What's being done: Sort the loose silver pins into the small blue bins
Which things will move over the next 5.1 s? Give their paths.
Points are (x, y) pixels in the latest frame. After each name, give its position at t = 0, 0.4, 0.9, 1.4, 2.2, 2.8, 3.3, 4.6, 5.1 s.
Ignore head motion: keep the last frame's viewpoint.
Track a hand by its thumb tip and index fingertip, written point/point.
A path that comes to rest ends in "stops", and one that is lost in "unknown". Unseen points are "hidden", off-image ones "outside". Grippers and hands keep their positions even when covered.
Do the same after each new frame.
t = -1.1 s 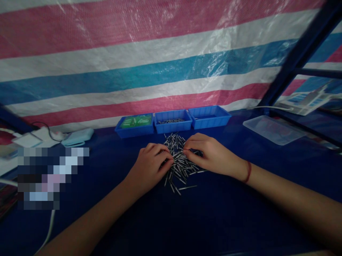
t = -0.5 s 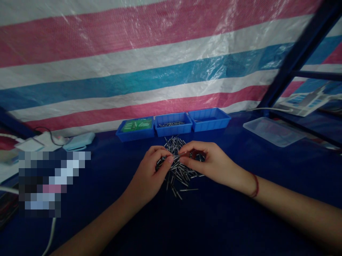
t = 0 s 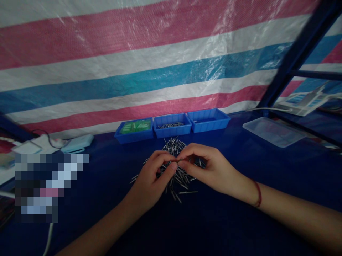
silver pin: (176, 161) (174, 161) (181, 140) (205, 121) hidden hidden hidden hidden hidden
silver pin: hidden hidden hidden hidden hidden (162, 149) (174, 158) (171, 162) (201, 112)
left hand: (175, 164)/(179, 164) (173, 165)/(172, 164) (171, 162)/(168, 154) (168, 161)/(171, 158) (163, 164)/(162, 160) (155, 149)/(158, 152) (171, 158)/(176, 161) (173, 165)/(172, 162) (167, 156)/(166, 153)
right hand: (180, 165)/(178, 163) (183, 162)/(179, 161) (189, 142)/(187, 146) (210, 123)/(208, 120) (194, 144)/(191, 143) (187, 152)/(184, 151) (181, 161)/(175, 158) (180, 163)/(178, 164) (205, 117)/(204, 119)

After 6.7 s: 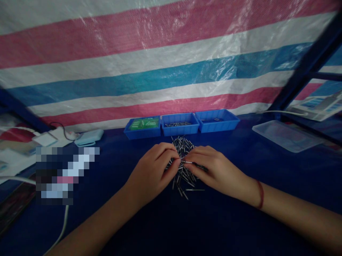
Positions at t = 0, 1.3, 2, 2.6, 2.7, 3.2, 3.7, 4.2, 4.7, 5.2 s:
silver pin: (185, 161) (182, 156) (196, 137) hidden hidden hidden hidden hidden hidden hidden
left hand: (177, 161)/(180, 161) (175, 157)/(179, 155) (175, 155)/(178, 148) (150, 150)/(153, 151) (151, 151)/(153, 152) (157, 157)/(155, 158) (176, 159)/(177, 161) (186, 165)/(185, 163) (183, 165)/(184, 163) (182, 162)/(180, 164)
right hand: (186, 166)/(182, 165) (187, 161)/(183, 160) (206, 138)/(205, 140) (209, 134)/(204, 132) (205, 141)/(199, 138) (199, 150)/(195, 153) (191, 161)/(186, 159) (191, 163)/(188, 165) (192, 163)/(189, 164) (190, 164)/(186, 167)

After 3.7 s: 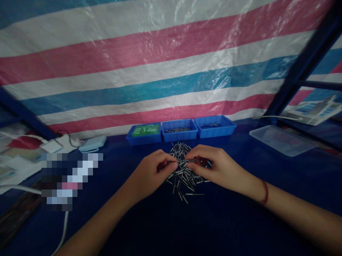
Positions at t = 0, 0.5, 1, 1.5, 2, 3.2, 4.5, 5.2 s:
silver pin: (183, 162) (184, 164) (180, 165) (179, 164) (209, 118) hidden hidden hidden
left hand: (176, 164)/(177, 166) (185, 169)/(184, 168) (182, 169)/(183, 168) (182, 166)/(179, 169) (180, 164)/(179, 159) (159, 155)/(158, 158) (186, 169)/(188, 172) (182, 167)/(183, 166)
right hand: (190, 165)/(186, 164) (190, 168)/(187, 169) (191, 168)/(188, 168) (188, 168)/(185, 171) (216, 123)/(214, 125) (196, 154)/(197, 158) (188, 166)/(186, 166) (189, 165)/(187, 164)

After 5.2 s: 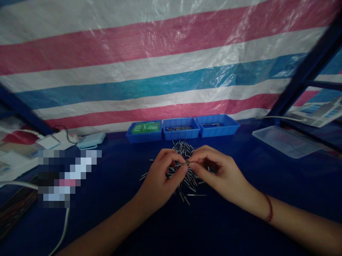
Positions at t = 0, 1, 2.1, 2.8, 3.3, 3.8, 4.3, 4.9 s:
silver pin: (183, 164) (212, 125) hidden hidden hidden hidden hidden hidden
silver pin: hidden hidden hidden (185, 163) (186, 163) (181, 163) (182, 162) (217, 125)
left hand: (184, 167)/(185, 166) (177, 159)/(173, 146) (160, 158)/(161, 160) (185, 165)/(187, 168) (186, 166)/(188, 167) (182, 166)/(183, 164) (182, 165)/(181, 165) (177, 159)/(177, 149)
right hand: (191, 165)/(189, 164) (221, 121)/(220, 121) (199, 155)/(196, 160) (190, 164)/(187, 165) (191, 164)/(187, 163) (188, 167)/(185, 166) (187, 166)/(184, 168) (223, 123)/(222, 124)

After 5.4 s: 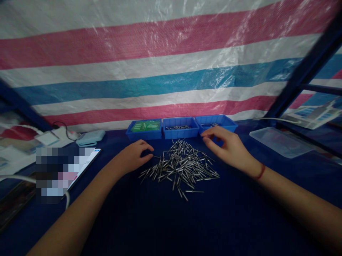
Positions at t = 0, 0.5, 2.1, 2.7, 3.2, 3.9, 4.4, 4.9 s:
silver pin: hidden (169, 151) hidden (185, 155) (183, 156) (193, 138) hidden hidden
left hand: (152, 154)/(154, 152) (165, 155)/(166, 156) (175, 151)/(186, 158) (185, 159)/(187, 161) (183, 160)/(184, 159) (179, 157)/(179, 152) outside (210, 236)/(228, 239)
right hand: (206, 139)/(201, 138) (189, 164)/(184, 160) (191, 156)/(188, 158) (190, 158)/(184, 157) (190, 159)/(187, 158) (201, 140)/(198, 143) (216, 127)/(218, 118) (205, 139)/(202, 140)

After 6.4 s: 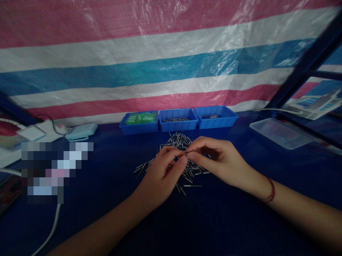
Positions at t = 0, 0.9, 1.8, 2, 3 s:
left hand: (185, 159)/(190, 159) (182, 157)/(181, 162) (147, 157)/(145, 158) (148, 165)/(147, 165) (181, 155)/(180, 163)
right hand: (189, 156)/(187, 155) (188, 159)/(185, 158) (209, 127)/(207, 124) (201, 137)/(197, 134) (190, 154)/(186, 152)

